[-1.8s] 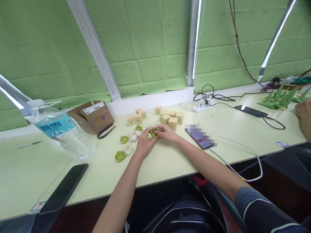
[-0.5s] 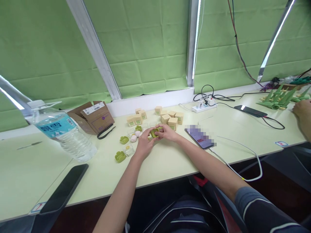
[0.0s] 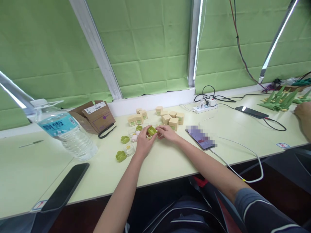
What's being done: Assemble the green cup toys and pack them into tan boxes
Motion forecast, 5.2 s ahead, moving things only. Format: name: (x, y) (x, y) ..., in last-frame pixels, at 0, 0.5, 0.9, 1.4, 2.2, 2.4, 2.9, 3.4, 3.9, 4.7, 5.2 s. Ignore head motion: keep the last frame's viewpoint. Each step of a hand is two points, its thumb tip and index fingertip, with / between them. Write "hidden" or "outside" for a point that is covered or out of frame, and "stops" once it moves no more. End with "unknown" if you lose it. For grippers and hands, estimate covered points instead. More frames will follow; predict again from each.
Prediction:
green leaf-shaped cup lid: (152, 131) (147, 130) (144, 129) (142, 129) (144, 130) (148, 130) stops
left hand: (156, 134)/(152, 126) (150, 132)/(147, 124) (147, 132)/(144, 123) (147, 130)/(142, 123) (149, 131)/(144, 124) (151, 133)/(148, 125) (153, 135)/(151, 126) (153, 135)/(151, 127) (152, 135)/(152, 127) (152, 135)/(151, 127) (150, 131)/(150, 127)
right hand: (155, 129)/(154, 133) (151, 142)/(148, 138) (147, 141)/(145, 135) (143, 137)/(143, 134) (152, 132)/(155, 126) (154, 128)/(155, 124) (155, 126)/(157, 124) (153, 130)/(156, 125) (153, 131)/(155, 127) (152, 133)/(154, 129) (152, 134)/(152, 130)

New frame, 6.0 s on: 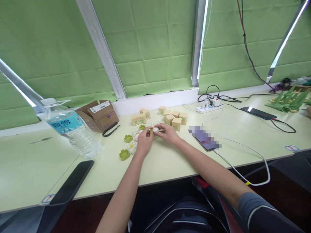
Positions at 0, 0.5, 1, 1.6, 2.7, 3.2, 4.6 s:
right hand: (155, 133)/(154, 128) (154, 135)/(152, 131) (155, 136)/(153, 132) (155, 135)/(152, 130) (154, 137)/(150, 134) (155, 136)/(151, 133) (154, 132)/(154, 128)

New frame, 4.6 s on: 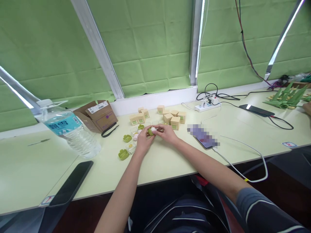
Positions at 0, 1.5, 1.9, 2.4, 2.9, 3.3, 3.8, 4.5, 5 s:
right hand: (153, 132)/(152, 128) (156, 128)/(152, 127) (159, 132)/(151, 131) (161, 130)/(154, 127) (159, 130)/(155, 125) (157, 128)/(156, 126) (157, 131)/(156, 132) (158, 135)/(153, 124) (157, 135)/(151, 125)

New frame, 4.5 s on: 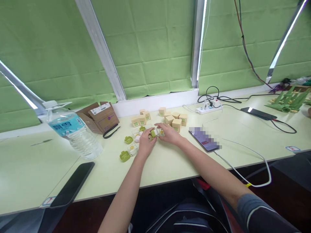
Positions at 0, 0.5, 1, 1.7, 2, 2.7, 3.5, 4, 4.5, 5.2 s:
clear cup with yellow spot: (161, 133) (160, 133) (160, 133) (160, 134) (160, 134) (155, 135) (159, 140) (158, 140) (157, 139) (156, 139)
assembled green cup toy: hidden hidden hidden hidden hidden hidden (165, 129) (165, 132) (164, 135) (163, 136)
left hand: (155, 137)/(155, 129) (155, 139)/(155, 129) (155, 136)/(156, 128) (157, 135)/(154, 131) (157, 134)/(155, 131) (154, 133)/(153, 129) (161, 138)/(160, 135) (159, 138)/(160, 134) (157, 137)/(158, 133) (155, 137)/(157, 133)
right hand: (160, 136)/(155, 126) (159, 137)/(153, 127) (159, 137)/(153, 126) (158, 136)/(152, 126) (157, 136)/(152, 127) (161, 135)/(156, 126) (167, 128)/(166, 128) (169, 131)/(161, 130) (167, 133)/(158, 133) (164, 132)/(159, 131)

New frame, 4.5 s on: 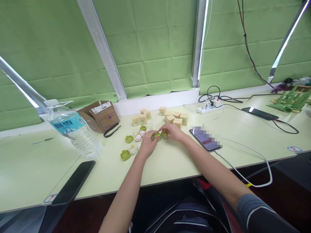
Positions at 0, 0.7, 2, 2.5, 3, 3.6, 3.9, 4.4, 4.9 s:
small tan box: (142, 119) (142, 119) (142, 119) (142, 119) (142, 119) (145, 118) (147, 118) (151, 116) (162, 136)
small tan box: (136, 120) (136, 120) (136, 120) (136, 120) (136, 120) (136, 120) (134, 122) (141, 113) (154, 137)
left hand: (157, 136)/(159, 132) (155, 136)/(158, 132) (161, 142)/(164, 142) (159, 139)/(160, 142) (159, 137)/(156, 145) (154, 142)/(156, 144) (155, 141)/(157, 145) (148, 131)/(152, 135) (151, 132)/(153, 128)
right hand: (168, 132)/(159, 132) (164, 131)/(160, 131) (150, 143)/(143, 142) (151, 136)/(145, 135) (143, 121)/(141, 116) (137, 123)/(135, 117) (138, 123)/(134, 117) (146, 117)/(142, 106) (160, 143)/(154, 132)

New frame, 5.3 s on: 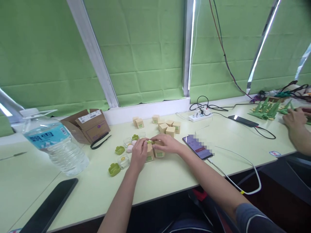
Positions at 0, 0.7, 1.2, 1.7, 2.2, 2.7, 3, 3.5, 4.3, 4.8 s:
small tan box: (159, 151) (160, 150) (159, 147) (155, 144) (158, 142) (160, 140) (157, 140) (158, 141) stops
left hand: (146, 142)/(150, 141) (144, 141)/(148, 143) (151, 144)/(153, 139) (154, 147)/(150, 139) (156, 148)/(148, 137) (158, 148)/(153, 136) (156, 146)/(150, 138) (151, 144)/(151, 139) (154, 150)/(154, 137) (147, 149)/(153, 138)
right hand: (153, 148)/(151, 141) (160, 150)/(159, 144) (159, 142)/(157, 139) (158, 136)/(158, 132) (161, 132)/(155, 133) (159, 136)/(155, 136) (155, 146)/(152, 134) (159, 138)/(155, 134) (157, 142)/(155, 137) (159, 138)/(156, 136)

